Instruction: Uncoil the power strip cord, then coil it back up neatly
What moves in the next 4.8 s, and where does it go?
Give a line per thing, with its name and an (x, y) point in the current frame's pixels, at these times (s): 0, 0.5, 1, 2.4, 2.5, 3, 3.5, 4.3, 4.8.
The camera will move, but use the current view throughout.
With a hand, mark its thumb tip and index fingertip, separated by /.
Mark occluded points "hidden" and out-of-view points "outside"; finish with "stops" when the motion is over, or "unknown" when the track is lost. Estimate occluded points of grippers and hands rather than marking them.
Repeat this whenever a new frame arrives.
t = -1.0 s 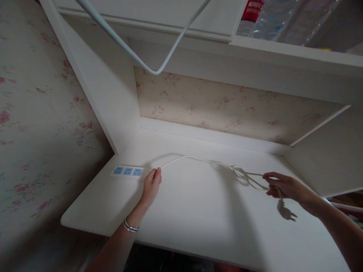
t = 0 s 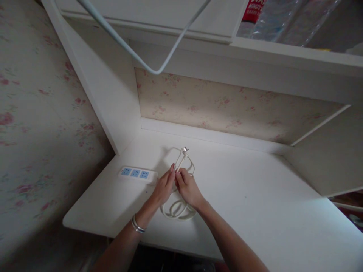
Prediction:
white power strip with blue sockets and cord: (137, 174) (137, 174) (136, 174) (130, 172) (129, 171) (134, 172) (143, 175) stops
left hand: (174, 173)/(176, 165) (174, 177)/(177, 174) (172, 175)/(175, 183) (165, 167)/(162, 176) (162, 165)/(161, 174) (170, 171)/(173, 169) (177, 175)/(179, 166) (175, 174)/(179, 171) (174, 175)/(178, 174)
right hand: (177, 173)/(175, 177) (184, 171)/(178, 167) (176, 176)/(168, 163) (256, 183)/(255, 181) (253, 187)/(251, 187) (229, 200)/(231, 205) (186, 179)/(186, 187) (184, 163)/(184, 165) (185, 169)/(186, 167)

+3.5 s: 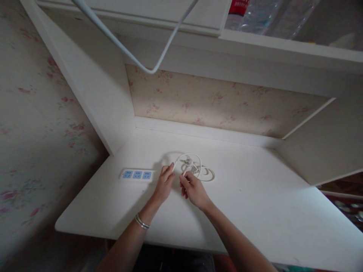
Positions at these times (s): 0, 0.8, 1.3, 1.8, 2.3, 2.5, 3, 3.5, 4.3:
white power strip with blue sockets and cord: (138, 175) (137, 173) (138, 173) (136, 175) (123, 173) (124, 175) (127, 182) (127, 185) (130, 181)
left hand: (173, 173)/(175, 163) (171, 172)/(175, 168) (170, 173)/(174, 171) (173, 175)/(175, 169) (166, 170)/(165, 175) (167, 168)/(165, 173) (167, 167)/(168, 166) (166, 174)/(170, 167) (170, 172)/(171, 164)
right hand: (181, 176)/(182, 184) (179, 160)/(180, 162) (181, 166)/(181, 164) (179, 175)/(176, 173) (222, 161)/(221, 164) (244, 167)/(244, 171) (215, 218)/(208, 217) (186, 176)/(192, 183) (169, 165)/(171, 166)

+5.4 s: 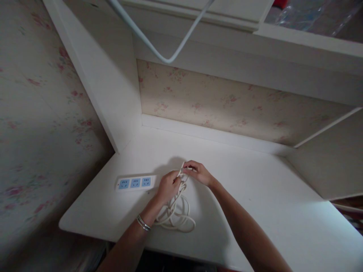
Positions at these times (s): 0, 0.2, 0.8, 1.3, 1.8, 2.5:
white power strip with blue sockets and cord: (136, 182) (137, 183) (136, 178) (140, 175) (142, 175) (153, 145)
left hand: (179, 177)/(184, 177) (181, 176)/(184, 177) (180, 175)/(180, 180) (178, 178)/(180, 178) (140, 182)/(150, 168) (159, 147)/(152, 145)
right hand: (185, 171)/(184, 168) (188, 176)/(188, 168) (223, 164)/(224, 160) (227, 180)/(229, 170) (214, 173)/(214, 172) (191, 192)/(187, 188)

